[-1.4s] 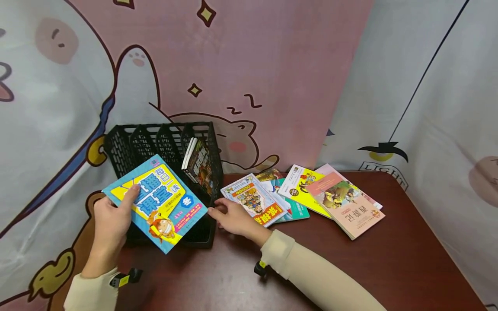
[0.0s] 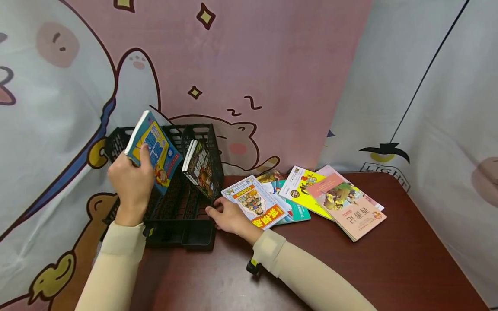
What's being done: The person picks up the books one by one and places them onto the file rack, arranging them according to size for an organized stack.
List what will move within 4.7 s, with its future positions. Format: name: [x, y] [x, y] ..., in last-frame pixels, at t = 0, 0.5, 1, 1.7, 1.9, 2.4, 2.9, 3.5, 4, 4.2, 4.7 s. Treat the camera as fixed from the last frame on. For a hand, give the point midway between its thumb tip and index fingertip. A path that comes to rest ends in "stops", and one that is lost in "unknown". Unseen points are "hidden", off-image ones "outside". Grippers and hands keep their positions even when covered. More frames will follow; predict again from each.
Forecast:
blue book with yellow and pink cover art: [156, 153] [174, 158] [179, 166] stops
left hand: [143, 147] [170, 155] [183, 161] [191, 169] [187, 166] [184, 164] [234, 192] [283, 193] [294, 192] [297, 192] [319, 212]
right hand: [211, 208] [211, 208] [211, 208] [211, 208] [211, 209] [218, 219] [253, 216] [323, 197] [347, 201] [353, 200] [376, 200]

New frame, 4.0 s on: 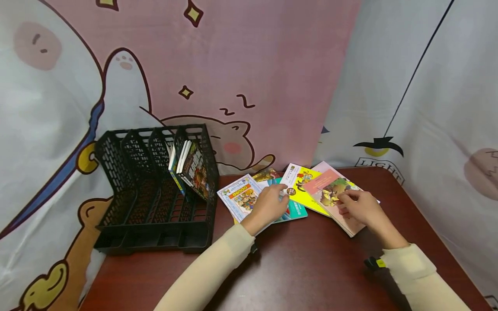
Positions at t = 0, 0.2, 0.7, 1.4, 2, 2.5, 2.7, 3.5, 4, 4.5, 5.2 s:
peach-pink Journey to the West book: [341, 200] [341, 200] [340, 200] [339, 204] [329, 192] [291, 188] [278, 192] [262, 202] [269, 221] [272, 219] [274, 198]
left hand: [290, 190] [293, 190] [315, 209] [329, 225] [314, 208] [279, 183] [267, 186] [253, 188] [266, 200] [262, 198] [253, 183]
right hand: [343, 197] [350, 196] [372, 195] [369, 201] [351, 192] [310, 193] [292, 199] [298, 183] [288, 193] [291, 193] [301, 186]

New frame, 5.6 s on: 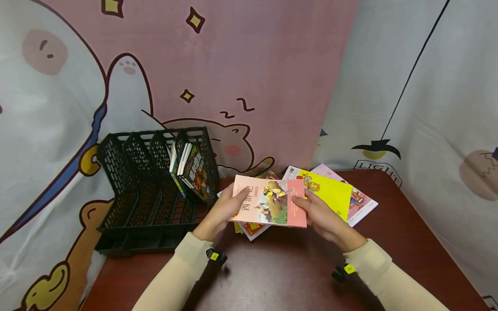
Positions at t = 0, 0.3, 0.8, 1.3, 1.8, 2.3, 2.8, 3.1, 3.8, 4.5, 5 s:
peach-pink Journey to the West book: [268, 201] [269, 214] [268, 220] [269, 214] [266, 196] [261, 201] [249, 205] [234, 209] [198, 216] [166, 224] [135, 212]
left hand: [251, 186] [255, 190] [259, 195] [249, 186] [252, 177] [253, 180] [242, 183] [227, 186] [190, 192] [156, 201] [123, 194]
right hand: [295, 192] [295, 190] [283, 208] [286, 200] [286, 192] [284, 196] [277, 208] [275, 212] [253, 218] [214, 214] [206, 215]

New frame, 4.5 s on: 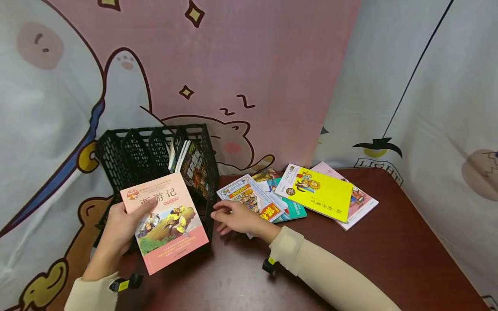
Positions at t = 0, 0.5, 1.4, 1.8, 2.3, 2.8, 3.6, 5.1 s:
blue book with yellow and pink cover art: [174, 165] [174, 165] [174, 165] [174, 165] [174, 165] [181, 172] [179, 170] [170, 171]
peach-pink Journey to the West book: [165, 222] [134, 210] [157, 166] [168, 163] [175, 166] [177, 170] [175, 164] [158, 177]
left hand: [155, 199] [122, 191] [147, 158] [167, 164] [176, 176] [178, 169] [172, 162] [290, 187]
right hand: [214, 212] [205, 213] [205, 213] [205, 213] [204, 214] [205, 214] [210, 216] [343, 191]

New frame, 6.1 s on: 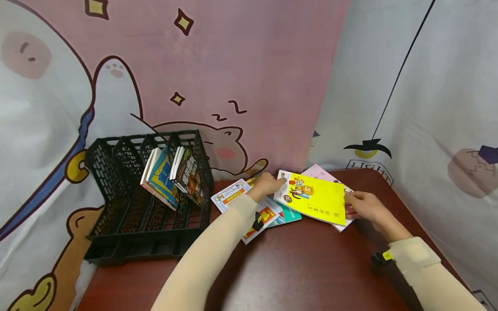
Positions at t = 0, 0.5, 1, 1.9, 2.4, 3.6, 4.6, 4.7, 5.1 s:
yellow book with a lion on the cover: [311, 197] [313, 189] [300, 178] [272, 204] [272, 221] [267, 188] [264, 204] [263, 206] [257, 211]
left hand: [284, 184] [290, 171] [267, 168] [236, 192] [259, 208] [253, 188] [240, 175] [239, 174] [241, 179]
right hand: [350, 198] [348, 197] [332, 179] [301, 186] [295, 192] [286, 188] [281, 191] [279, 192] [273, 198]

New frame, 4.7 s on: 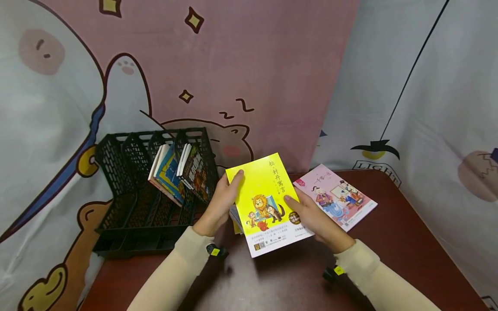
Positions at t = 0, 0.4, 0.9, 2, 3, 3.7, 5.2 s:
yellow book with a lion on the cover: [268, 204] [263, 209] [234, 216] [148, 231] [94, 198] [127, 172] [149, 178]
left hand: [245, 172] [247, 177] [223, 183] [126, 203] [66, 182] [112, 164] [143, 157]
right hand: [285, 191] [279, 196] [264, 216] [216, 223] [205, 217] stops

